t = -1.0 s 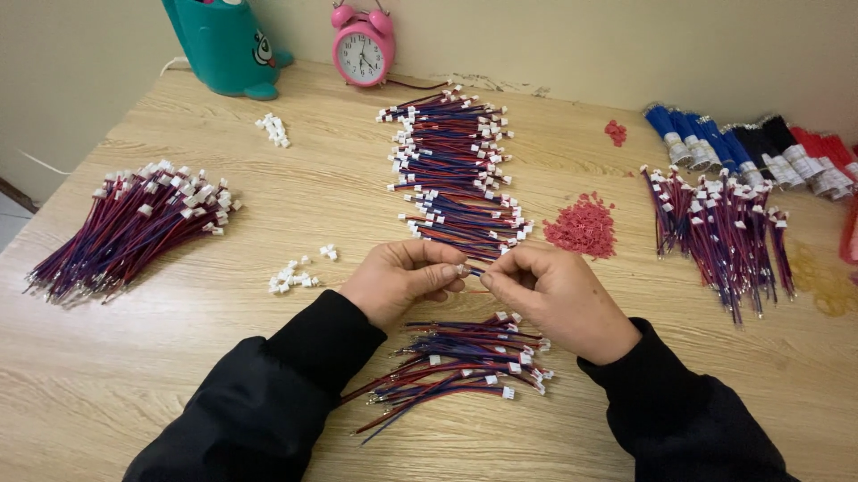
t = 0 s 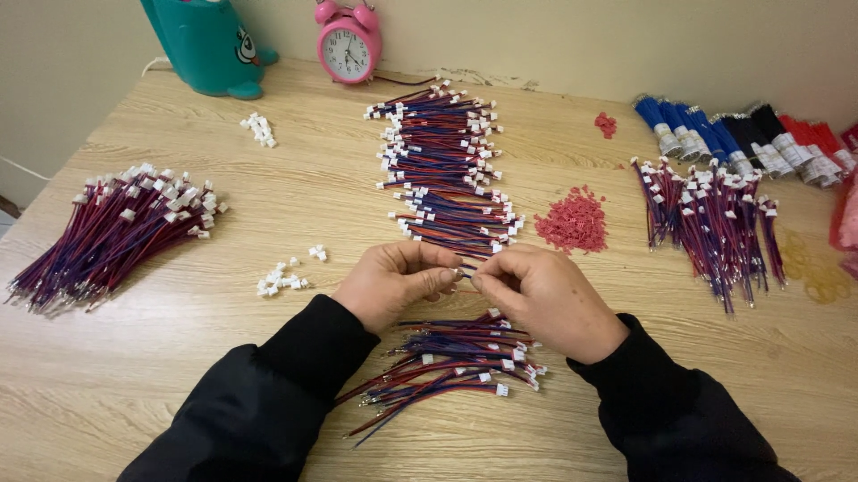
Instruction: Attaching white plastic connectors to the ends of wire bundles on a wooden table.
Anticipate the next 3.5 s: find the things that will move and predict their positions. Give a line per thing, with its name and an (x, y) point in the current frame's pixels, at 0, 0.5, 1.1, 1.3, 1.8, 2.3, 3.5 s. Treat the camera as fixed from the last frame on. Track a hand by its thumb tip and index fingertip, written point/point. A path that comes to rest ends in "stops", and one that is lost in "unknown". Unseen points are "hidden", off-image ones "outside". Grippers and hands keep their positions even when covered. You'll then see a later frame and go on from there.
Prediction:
left hand: (456, 278)/(457, 263) (461, 281)/(464, 266) (459, 279)/(462, 264) (457, 279)/(461, 265) (463, 275)/(466, 263) (450, 264)/(452, 255) (448, 261)/(451, 253)
right hand: (478, 280)/(477, 281) (482, 285)/(480, 289) (480, 276)/(475, 279) (478, 276)/(474, 279) (477, 278)/(472, 280) (467, 276)/(460, 267) (478, 267)/(480, 271)

